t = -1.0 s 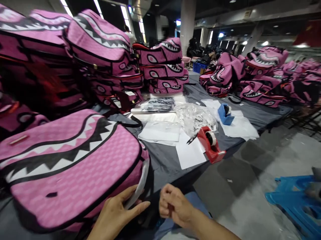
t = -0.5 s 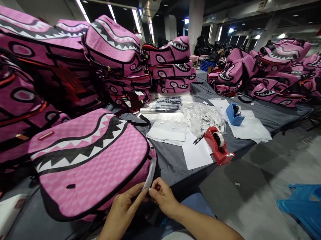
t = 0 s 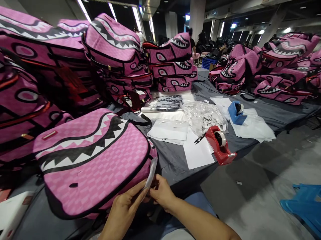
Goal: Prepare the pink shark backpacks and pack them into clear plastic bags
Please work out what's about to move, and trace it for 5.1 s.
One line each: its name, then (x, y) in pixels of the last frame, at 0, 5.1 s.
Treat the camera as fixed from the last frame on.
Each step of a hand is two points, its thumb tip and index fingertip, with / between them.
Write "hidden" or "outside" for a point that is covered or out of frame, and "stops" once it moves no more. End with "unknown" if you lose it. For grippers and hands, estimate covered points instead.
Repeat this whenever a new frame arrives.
right hand: (140, 190)/(147, 184) (160, 198)/(163, 200)

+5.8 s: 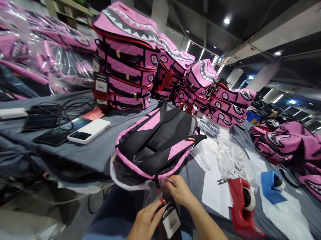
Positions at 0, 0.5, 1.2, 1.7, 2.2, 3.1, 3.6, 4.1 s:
small translucent plastic bag: (163, 203) (158, 199) (160, 201) (162, 203) (148, 207) (151, 210) (149, 210) (148, 206)
black and red hang tag: (170, 220) (157, 201) (162, 205) (163, 202) (148, 210) (149, 205) (150, 203) hidden
left hand: (164, 209)/(167, 204) (147, 194)/(144, 191) (157, 188)/(156, 184) (156, 181)/(153, 180) (154, 189)/(150, 189) (156, 188)/(151, 185) (155, 186)/(150, 188) (154, 187)/(151, 188)
right hand: (166, 182)/(168, 191) (158, 187)/(153, 185) (158, 186)/(157, 189) (167, 178)/(164, 181) (157, 184)/(152, 192) (158, 186)/(159, 183) (157, 183)/(155, 189) (156, 184)/(155, 189)

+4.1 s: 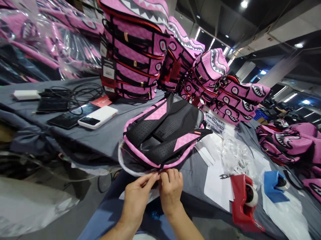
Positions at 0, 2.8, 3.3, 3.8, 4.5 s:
small translucent plastic bag: (153, 192) hidden (164, 192) (162, 194) (161, 192)
right hand: (161, 173)/(160, 177) (263, 239)/outside (169, 177)/(168, 184) (168, 172)/(164, 177) (167, 176)/(160, 176)

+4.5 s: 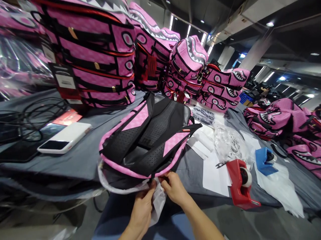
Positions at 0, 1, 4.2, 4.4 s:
pink shark backpack: (145, 140) (145, 140) (156, 142) (160, 140)
left hand: (160, 182)/(156, 179) (135, 206)/(137, 198) (142, 86)/(135, 90) (159, 108)/(151, 110)
right hand: (162, 181)/(154, 184) (158, 184)/(160, 187) (149, 135)/(152, 137) unknown

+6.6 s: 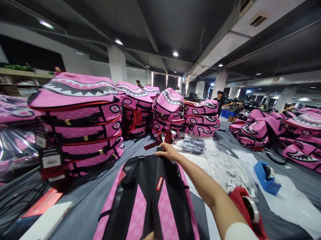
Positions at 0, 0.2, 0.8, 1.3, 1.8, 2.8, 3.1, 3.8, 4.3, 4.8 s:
pink shark backpack: (149, 203) (148, 197) (151, 187) (151, 220) (145, 204) (144, 198) (140, 210) (146, 211) (146, 205) (148, 206)
right hand: (155, 153)/(159, 150) (156, 162)/(160, 154) (158, 167)/(159, 158) (160, 185)/(160, 177) (156, 168)/(158, 163) (147, 190)/(144, 181) (142, 215)/(140, 202) (143, 213)/(139, 210) outside (147, 199)/(143, 190)

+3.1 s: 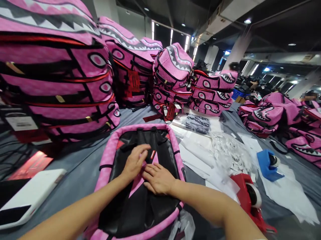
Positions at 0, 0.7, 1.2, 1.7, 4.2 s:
pink shark backpack: (140, 183) (147, 185) (147, 177) (148, 181) (144, 163)
left hand: (146, 154)/(150, 152) (148, 188)/(154, 179) (148, 177)/(156, 165) (129, 182)/(138, 173) (159, 170)/(158, 157)
right hand: (142, 187)/(140, 175) (144, 190)/(139, 186) (142, 220)/(143, 214) (148, 173)/(143, 164) (191, 129)/(192, 131)

